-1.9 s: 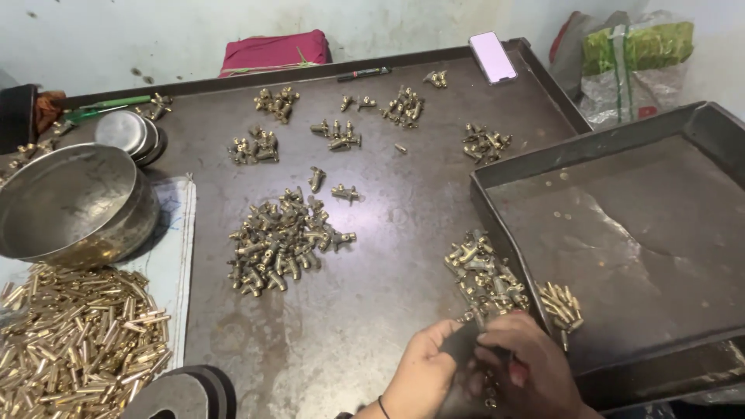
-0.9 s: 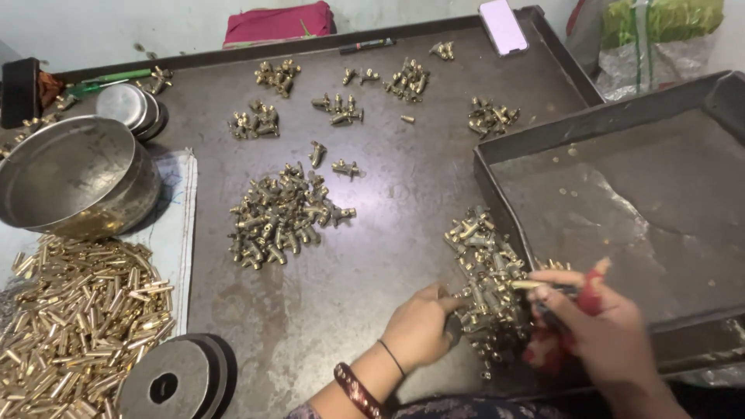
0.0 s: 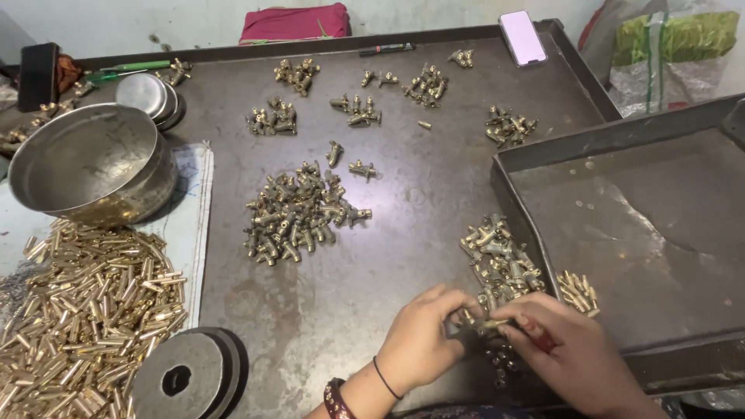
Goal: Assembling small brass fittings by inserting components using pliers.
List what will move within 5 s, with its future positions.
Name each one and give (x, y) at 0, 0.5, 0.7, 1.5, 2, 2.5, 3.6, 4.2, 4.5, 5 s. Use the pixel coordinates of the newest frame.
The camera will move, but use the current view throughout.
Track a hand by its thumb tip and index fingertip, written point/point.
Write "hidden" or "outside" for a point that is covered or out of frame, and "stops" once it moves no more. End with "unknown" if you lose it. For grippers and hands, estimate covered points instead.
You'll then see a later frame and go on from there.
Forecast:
red-handled pliers: (536, 334) (584, 306) (580, 305) (572, 277) (544, 321) (572, 323) (535, 340) (596, 324) (577, 329) (540, 333)
brass pin: (496, 324) (421, 271) hidden hidden hidden hidden hidden hidden hidden hidden
brass valve fitting: (473, 321) (411, 276) hidden hidden hidden hidden hidden hidden hidden hidden
brass pin: hidden hidden hidden hidden (512, 298) (498, 304) (491, 354) (546, 302) (521, 316) (493, 300)
brass valve fitting: hidden hidden hidden hidden hidden hidden hidden (461, 294) (456, 295) (472, 317)
left hand: (454, 342)/(473, 316) (418, 287)/(410, 275) (294, 226)/(285, 214) (452, 303)/(456, 282) (500, 319)/(507, 295) (485, 307)/(493, 298) (503, 323)/(503, 294) (452, 306)/(449, 294) (443, 306)/(441, 293) (469, 333)/(483, 308)
right hand: (503, 339)/(498, 319) (552, 305)/(551, 273) (556, 304)/(557, 280) (554, 271)/(571, 272) (521, 319)/(504, 309) (546, 321)/(542, 297) (508, 355)/(489, 330) (568, 320)/(565, 308) (539, 324)/(539, 316) (511, 339)/(504, 299)

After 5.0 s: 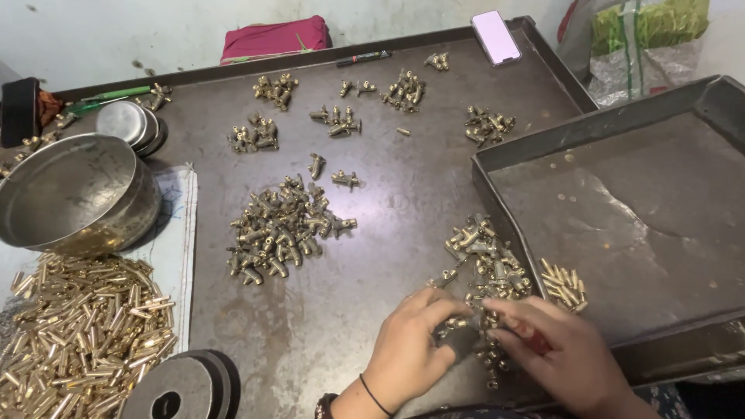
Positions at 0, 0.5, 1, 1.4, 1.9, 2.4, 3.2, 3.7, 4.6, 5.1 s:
red-handled pliers: (526, 334) (569, 308) (571, 259) (577, 256) (511, 342) (525, 325) (541, 319) (517, 322) (569, 304) (560, 258)
left hand: (453, 339)/(465, 313) (272, 246)/(256, 234) (284, 268)/(264, 277) (438, 309)/(448, 288) (464, 324)/(472, 317) (474, 328)/(476, 320) (445, 306)/(465, 276) (435, 326)/(444, 311) (290, 218)/(290, 215) (333, 244)/(349, 216)
right hand: (497, 342)/(489, 302) (541, 301)/(543, 284) (554, 260)/(565, 253) (546, 236)/(548, 231) (482, 336)/(486, 313) (505, 322)/(499, 319) (512, 319)/(511, 313) (495, 322)/(495, 300) (545, 300)/(547, 275) (546, 260)/(553, 238)

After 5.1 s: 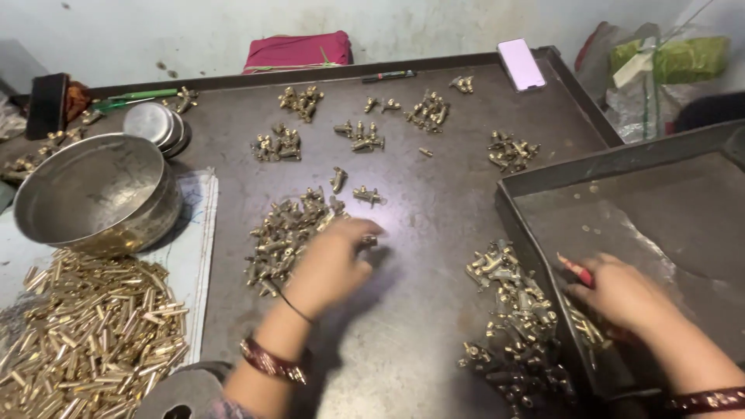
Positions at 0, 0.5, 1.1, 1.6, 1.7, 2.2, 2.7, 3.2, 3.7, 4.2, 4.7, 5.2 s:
red-handled pliers: (585, 285) (586, 293) (543, 329) (547, 327) (535, 362) (529, 367) (586, 337) (541, 356) (564, 340) (521, 376) (547, 362) (646, 298)
brass pin: hidden hidden hidden (481, 331) (475, 327) (482, 326) (489, 325) (504, 329) (515, 332) (484, 349) hidden hidden
brass valve fitting: hidden hidden hidden hidden hidden hidden hidden hidden (437, 348) (468, 351) hidden hidden
left hand: (362, 259)/(379, 231) (495, 386)/(508, 369) (480, 366)/(495, 330) (462, 359)/(477, 324) (468, 339)/(472, 320) (489, 357)/(491, 357) (478, 349)/(478, 329) (497, 355)/(498, 323) (426, 354)/(427, 350) (451, 379)/(471, 348) (299, 231)/(292, 207) (308, 239)/(307, 226)
right hand: (572, 287)/(579, 265) (568, 294)/(574, 275) (516, 335)/(512, 320) (525, 326)/(524, 313) (531, 359)/(518, 361) (510, 361)/(511, 340) (578, 316)/(565, 318) (516, 370)/(510, 352) (537, 335)/(534, 326) (494, 376)/(489, 348) (519, 358)/(517, 336) (623, 283)/(624, 271)

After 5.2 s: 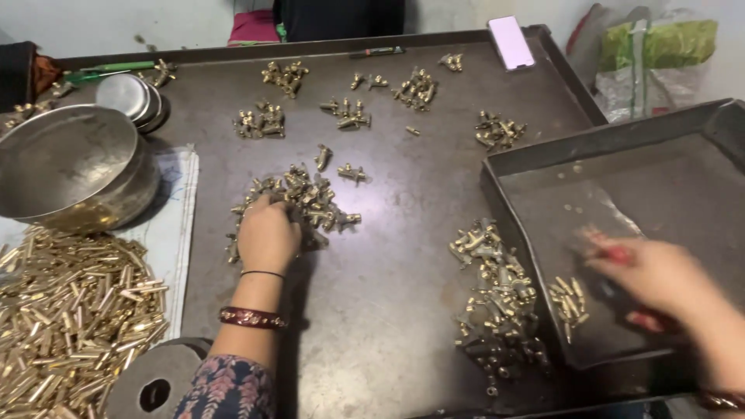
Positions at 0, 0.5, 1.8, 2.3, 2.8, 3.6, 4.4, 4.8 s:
red-handled pliers: (620, 279) (559, 276) (498, 341) (521, 339) (540, 337) (541, 332) (556, 328) (541, 327)
brass pin: hidden hidden hidden hidden (483, 322) (463, 313) (514, 306) (500, 306)
brass valve fitting: hidden hidden hidden hidden hidden hidden (454, 271) (470, 309)
left hand: (289, 223)/(289, 210) (459, 330)/(483, 307) (463, 352)/(478, 327) (471, 345)/(476, 327) (463, 323)/(469, 314) (445, 313)/(455, 304) (444, 278)/(443, 272) (453, 332)/(476, 304)
right hand: (599, 265)/(601, 253) (559, 290)/(561, 279) (498, 342)/(501, 325) (502, 335)/(500, 328) (528, 324)/(523, 314) (519, 327)/(512, 320) (534, 313)/(521, 298) (516, 320)/(514, 296)

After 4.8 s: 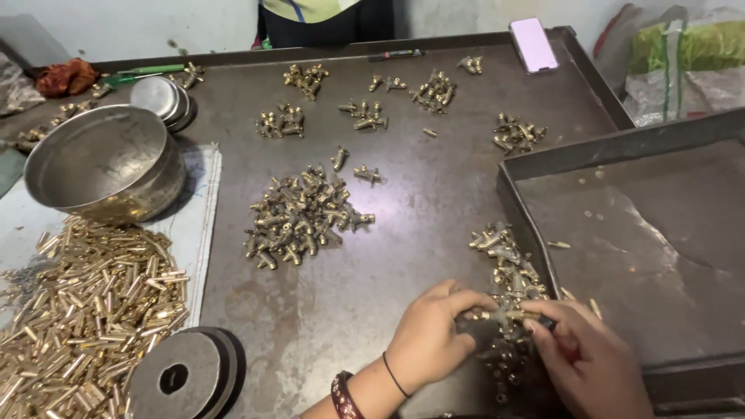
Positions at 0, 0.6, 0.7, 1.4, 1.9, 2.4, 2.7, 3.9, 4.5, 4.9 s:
red-handled pliers: (559, 338) (608, 323) (611, 320) (600, 319) (661, 328) (494, 359) (546, 341) (525, 359) (600, 326) (596, 337)
brass valve fitting: (485, 315) (299, 173) hidden hidden hidden hidden hidden hidden hidden hidden
brass pin: (559, 244) (559, 244) (559, 244) (588, 257) (610, 266) (445, 338) (454, 338) (497, 334) hidden hidden
left hand: (467, 337)/(491, 310) (293, 182)/(295, 167) (281, 187)/(289, 172) (584, 243)/(587, 240) (580, 273)/(601, 258) (467, 362)/(476, 356) (469, 362)/(479, 333) (459, 357)/(479, 339) (317, 174)/(332, 170) (324, 174)/(324, 172)
right hand: (533, 329)/(531, 304) (600, 313)/(600, 303) (595, 308)/(600, 295) (594, 325)/(605, 314) (635, 312)/(639, 298) (496, 368)/(492, 345) (538, 332)/(531, 321) (519, 359)/(510, 325) (587, 330)/(595, 302) (584, 324)/(581, 306)

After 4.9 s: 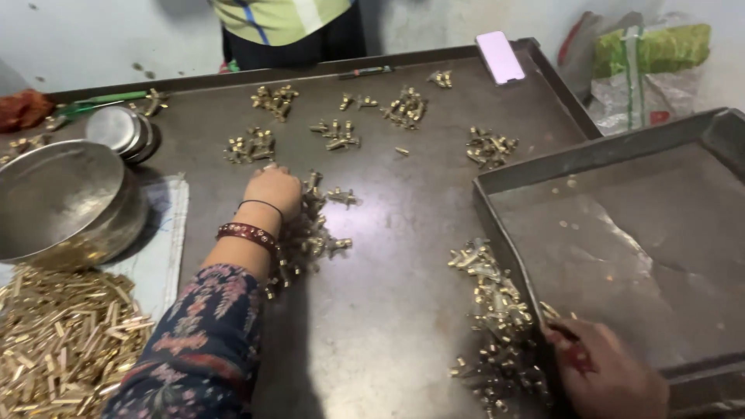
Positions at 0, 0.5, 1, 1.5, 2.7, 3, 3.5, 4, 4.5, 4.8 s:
red-handled pliers: (573, 351) (587, 359) (585, 360) (589, 353) (505, 368) (566, 356) (571, 364) (545, 375) (618, 329) (576, 334)
brass pin: hidden hidden hidden (552, 291) (441, 336) (481, 347) (526, 346) (501, 366) (367, 275) hidden
brass valve fitting: hidden hidden hidden hidden hidden hidden hidden (469, 370) (356, 283) (296, 270)
left hand: (294, 198)/(294, 195) (551, 288)/(555, 285) (564, 310)/(563, 301) (522, 297)/(542, 277) (469, 386)/(486, 377) (462, 354)/(469, 342) (472, 368)/(474, 337) (459, 389)/(478, 364) (352, 303)/(358, 279) (302, 284)/(290, 280)
right hand: (561, 339)/(556, 320) (567, 355)/(581, 325) (573, 358)/(585, 325) (582, 365)/(574, 327) (498, 375)/(499, 363) (562, 343)/(551, 325) (547, 350)/(535, 343) (517, 377)/(519, 357) (593, 316)/(600, 302) (561, 333)/(570, 308)

